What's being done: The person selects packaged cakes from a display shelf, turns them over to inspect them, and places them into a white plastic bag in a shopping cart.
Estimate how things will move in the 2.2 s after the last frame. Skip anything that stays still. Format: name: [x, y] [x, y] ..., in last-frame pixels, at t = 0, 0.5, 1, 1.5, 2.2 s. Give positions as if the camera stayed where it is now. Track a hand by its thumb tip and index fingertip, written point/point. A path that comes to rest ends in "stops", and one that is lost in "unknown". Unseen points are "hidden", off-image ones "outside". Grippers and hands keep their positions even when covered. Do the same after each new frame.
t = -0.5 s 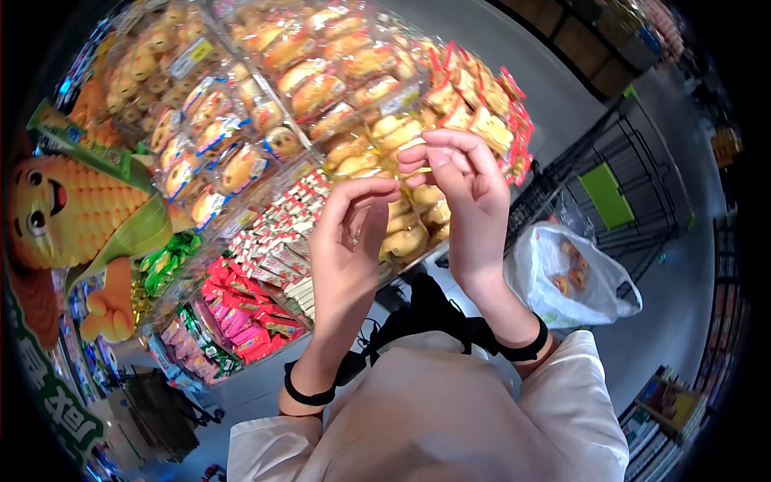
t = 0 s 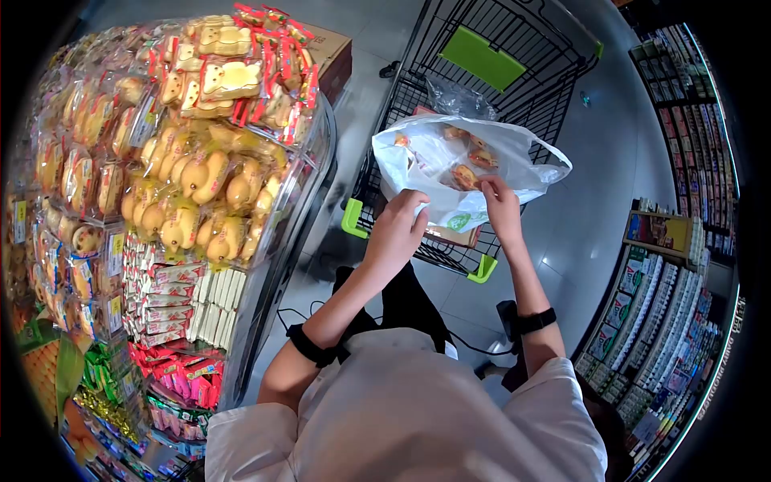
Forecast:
packaged oval cake with red label: hidden [449, 199] [449, 190] [445, 181] [170, 297]
packaged oval cake with red label: hidden [462, 176] [482, 164] [501, 146] [133, 257]
left hand: [425, 209]/[426, 199] [434, 226]/[428, 226] [463, 202]/[465, 191] [442, 163]/[444, 151] [120, 332]/[144, 259]
right hand: [482, 183]/[479, 181] [462, 186]/[469, 168] [477, 170]/[481, 157] [497, 163]/[503, 139] [161, 282]/[117, 229]

